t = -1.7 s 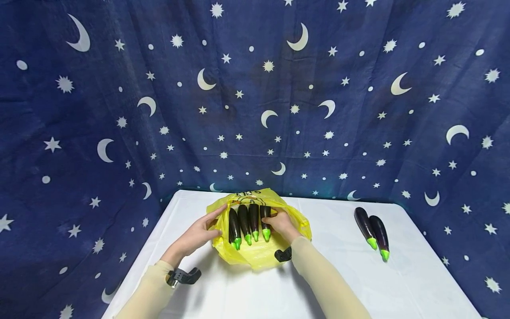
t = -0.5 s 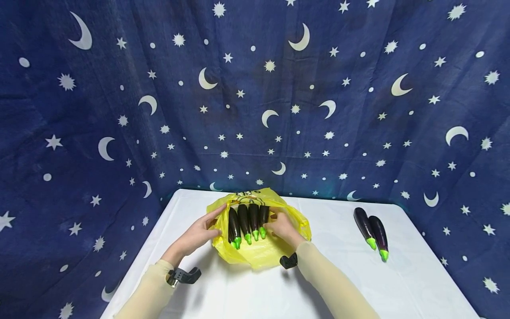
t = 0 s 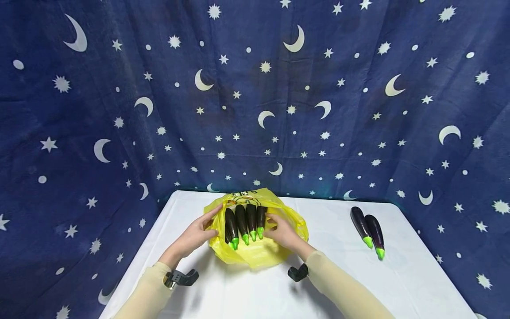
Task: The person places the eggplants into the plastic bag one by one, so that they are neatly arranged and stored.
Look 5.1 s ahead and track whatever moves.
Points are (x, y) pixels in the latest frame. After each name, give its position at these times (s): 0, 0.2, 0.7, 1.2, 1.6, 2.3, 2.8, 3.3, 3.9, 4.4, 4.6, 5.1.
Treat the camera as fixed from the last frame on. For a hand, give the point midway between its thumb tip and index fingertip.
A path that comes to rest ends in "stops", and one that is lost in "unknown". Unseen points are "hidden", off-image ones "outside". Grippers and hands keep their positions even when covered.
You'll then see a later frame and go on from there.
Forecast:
right hand: (266, 224) (267, 225) (275, 229) (305, 224) (328, 222) (355, 222) (377, 228) (386, 230) stops

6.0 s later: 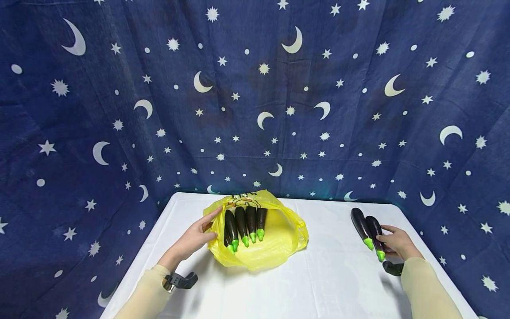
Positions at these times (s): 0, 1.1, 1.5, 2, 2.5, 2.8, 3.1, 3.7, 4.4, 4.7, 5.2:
dark purple eggplant with green stem: (376, 237) (380, 236) (381, 231) (360, 214) (340, 211) (326, 212) (314, 216) (291, 227) (272, 232) (266, 231) (264, 226)
right hand: (385, 234) (390, 234) (390, 228) (368, 210) (347, 207) (334, 209) (321, 212) (297, 223) (277, 229) (272, 226) (271, 222)

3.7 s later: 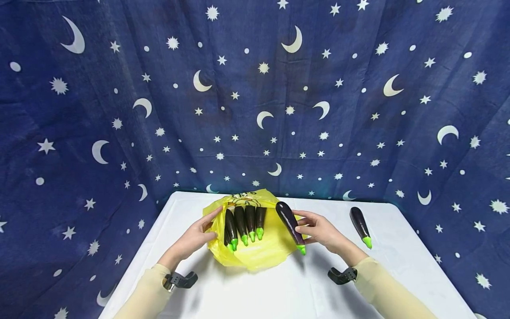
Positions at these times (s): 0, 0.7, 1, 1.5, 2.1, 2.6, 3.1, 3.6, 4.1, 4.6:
dark purple eggplant with green stem: (291, 226) (272, 231) (266, 230) (264, 225) (267, 223) stops
right hand: (297, 222) (276, 228) (271, 225) (271, 221) (274, 219) (275, 223) (276, 226) (276, 227) (283, 226) (299, 222)

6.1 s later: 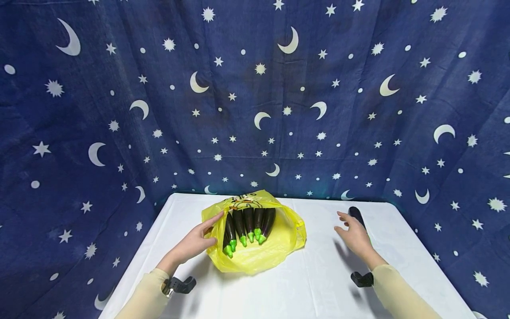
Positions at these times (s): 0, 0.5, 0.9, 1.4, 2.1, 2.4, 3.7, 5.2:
right hand: (339, 220) (359, 222) (365, 222) (367, 220) (369, 225) (369, 226) (367, 225) (365, 224)

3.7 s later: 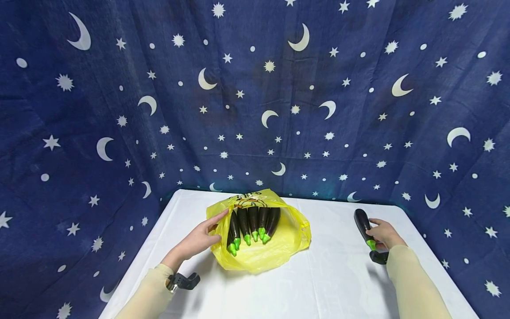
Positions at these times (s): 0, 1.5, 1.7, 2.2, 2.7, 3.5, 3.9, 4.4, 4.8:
dark purple eggplant with green stem: (364, 228) (363, 228) (363, 226) (357, 218) (347, 213) (329, 211) (318, 212) (305, 214) (299, 222)
right hand: (374, 228) (372, 227) (370, 225) (363, 217) (354, 212) (337, 211) (326, 212) (313, 215) (307, 222)

